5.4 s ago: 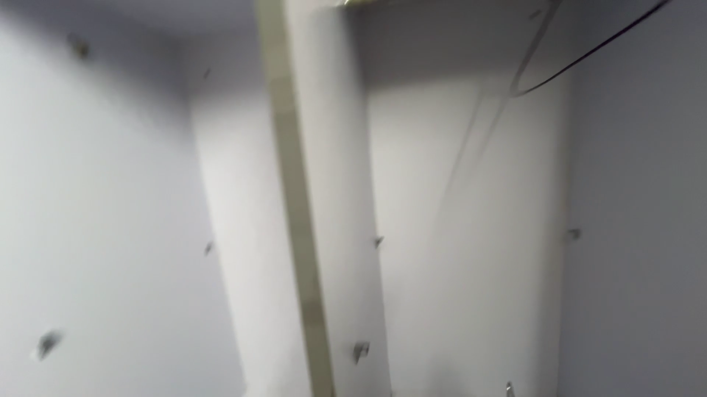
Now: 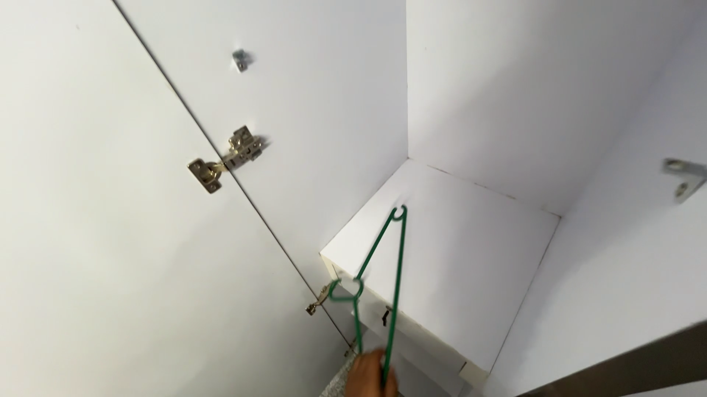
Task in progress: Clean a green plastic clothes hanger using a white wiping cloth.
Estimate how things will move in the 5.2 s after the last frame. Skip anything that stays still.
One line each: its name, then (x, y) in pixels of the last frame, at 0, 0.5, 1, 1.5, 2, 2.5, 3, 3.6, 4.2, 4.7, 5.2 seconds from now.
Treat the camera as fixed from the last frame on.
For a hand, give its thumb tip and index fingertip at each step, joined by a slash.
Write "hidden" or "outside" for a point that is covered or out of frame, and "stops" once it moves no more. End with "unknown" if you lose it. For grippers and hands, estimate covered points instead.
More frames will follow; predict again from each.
green plastic clothes hanger: (381, 303) (383, 366) outside outside outside outside outside outside outside stops

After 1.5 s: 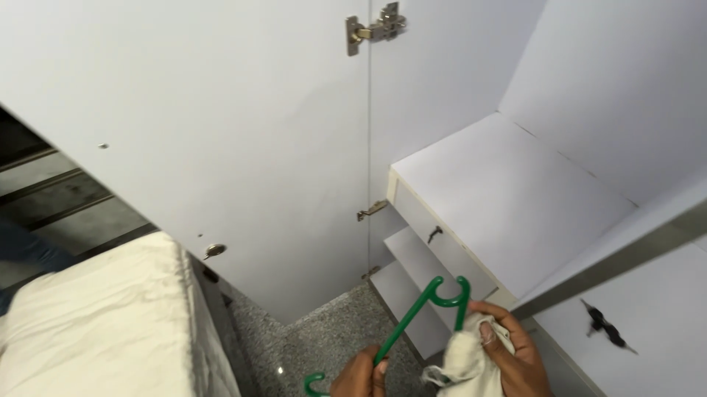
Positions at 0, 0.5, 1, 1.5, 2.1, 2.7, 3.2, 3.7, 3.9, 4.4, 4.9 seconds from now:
green plastic clothes hanger: (414, 342) (399, 375) (441, 356) (486, 343) (501, 333) (501, 338) (499, 339) (497, 340) (497, 340) (499, 338) (499, 332)
white wiping cloth: (470, 364) (434, 392) (496, 331) (549, 322) (562, 325) (559, 334) (556, 331) (547, 335) (553, 336) (571, 325) (568, 312)
left hand: (385, 357)/(383, 351) (386, 383)/(387, 385) (413, 362)/(411, 374) (467, 360)/(461, 375) (482, 352)/(478, 367) (487, 354)/(477, 359) (485, 357)/(471, 360) (485, 356)/(473, 361) (485, 356)/(475, 361) (480, 357)/(475, 368) (481, 349)/(477, 362)
right hand: (478, 330)/(467, 317) (433, 361)/(429, 347) (479, 338)/(494, 338) (526, 321)/(546, 298) (536, 317)/(546, 292) (537, 324)/(548, 304) (546, 321)/(556, 305) (536, 328)/(545, 310) (535, 329)/(544, 307) (538, 325)/(549, 302) (537, 308)/(550, 287)

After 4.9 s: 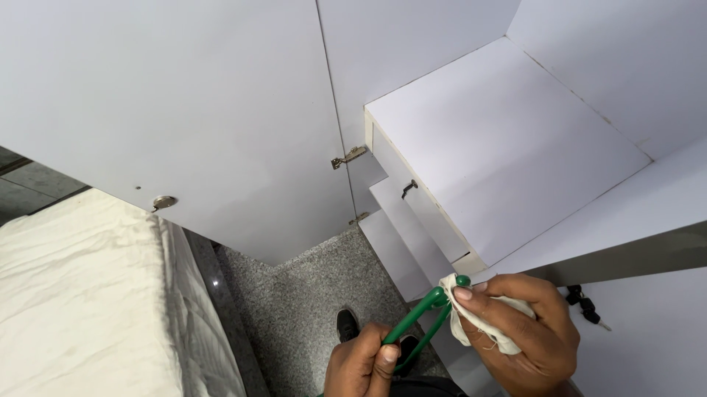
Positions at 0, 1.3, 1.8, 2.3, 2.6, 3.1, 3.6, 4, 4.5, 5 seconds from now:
green plastic clothes hanger: (409, 326) (277, 298) (290, 307) (289, 320) (267, 309) (275, 301) (265, 295) (259, 300) (263, 305) (274, 307)
white wiping cloth: (481, 320) (361, 341) (352, 332) (341, 322) (308, 324) (318, 317) (291, 307) (290, 316) (293, 317) (308, 320)
left hand: (394, 339)/(393, 349) (280, 320)/(279, 316) (294, 330)/(293, 324) (272, 321)/(296, 320) (258, 304)/(284, 311) (259, 297)/(280, 313) (259, 298)/(278, 311) (250, 304)/(274, 316) (256, 310)/(277, 324) (254, 309)/(283, 323)
right hand: (450, 308)/(462, 288) (344, 354)/(351, 338) unknown

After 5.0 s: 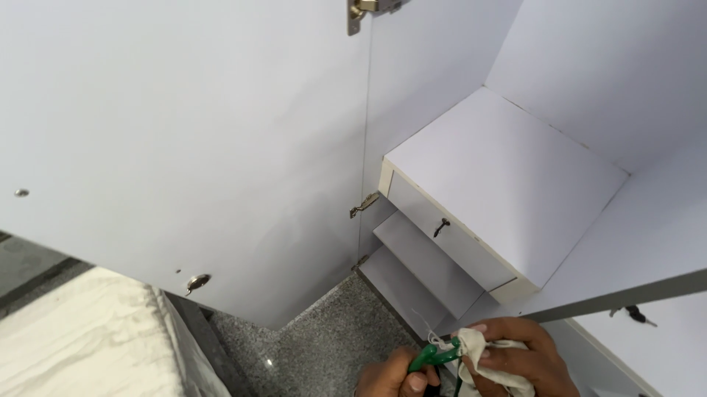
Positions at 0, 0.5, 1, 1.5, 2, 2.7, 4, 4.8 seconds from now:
green plastic clothes hanger: (429, 357) (428, 357) (431, 373) (465, 367) outside outside outside (545, 390)
white wiping cloth: (484, 363) (481, 360) (498, 373) (540, 384) outside outside (650, 393) (627, 390)
left hand: (415, 364)/(424, 374) (416, 368)/(428, 379) (423, 377)/(430, 378) (483, 377)/(453, 333) (560, 396)/(528, 386) outside (573, 383)/(556, 375) (538, 375)/(523, 370)
right hand: (474, 359)/(485, 349) (466, 357)/(477, 350) (473, 364)/(480, 345) (508, 379)/(518, 359) outside/(654, 396) outside outside/(619, 376) outside/(591, 376)

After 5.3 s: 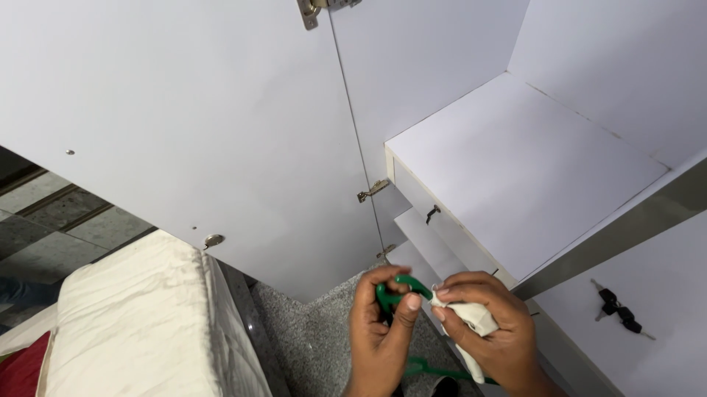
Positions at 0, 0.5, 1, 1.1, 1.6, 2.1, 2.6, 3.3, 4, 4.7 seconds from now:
green plastic clothes hanger: (414, 325) (430, 300) (426, 297) (427, 300) (410, 300) (352, 250) (329, 230) (313, 227) (342, 226) (344, 230)
white wiping cloth: (468, 320) (470, 302) (476, 318) (474, 321) (458, 317) (402, 274) (369, 260) (354, 248) (382, 251) (388, 259)
left hand: (412, 295)/(403, 279) (425, 293)/(411, 272) (435, 299)/(428, 287) (437, 305)/(430, 292) (411, 298)/(400, 285) (351, 247)/(345, 248) (321, 225)/(317, 224) (304, 225)/(303, 224) (327, 224)/(327, 224) (330, 224)/(330, 219)
right hand: (437, 316)/(441, 298) (442, 290)/(447, 277) (446, 315)/(446, 300) (448, 321)/(449, 305) (433, 320)/(433, 303) (381, 278)/(381, 262) (354, 259)/(355, 245) (337, 252)/(337, 238) (366, 252)/(367, 239) (372, 258)/(373, 244)

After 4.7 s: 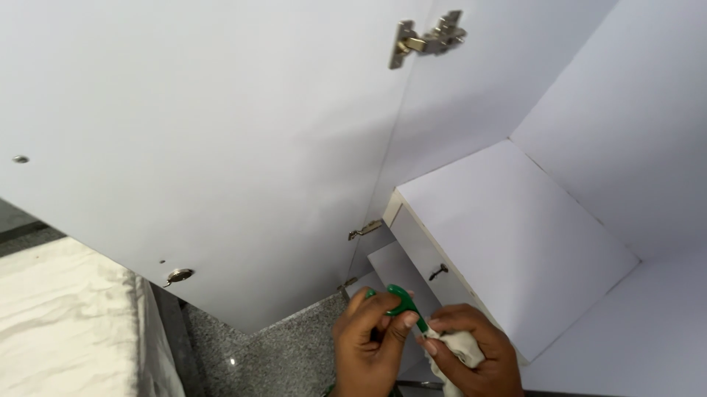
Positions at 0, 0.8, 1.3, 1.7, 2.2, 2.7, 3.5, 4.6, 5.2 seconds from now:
green plastic clothes hanger: (411, 311) (463, 374) outside outside outside outside outside (466, 390) (484, 390)
white wiping cloth: (456, 351) (502, 395) outside outside outside outside outside outside outside
left hand: (415, 312)/(408, 301) (491, 383)/(468, 355) outside outside outside outside outside outside outside
right hand: (433, 344)/(435, 327) (475, 390)/(478, 373) outside/(528, 385) outside/(564, 391) outside outside outside (513, 396)/(515, 379) outside/(531, 389)

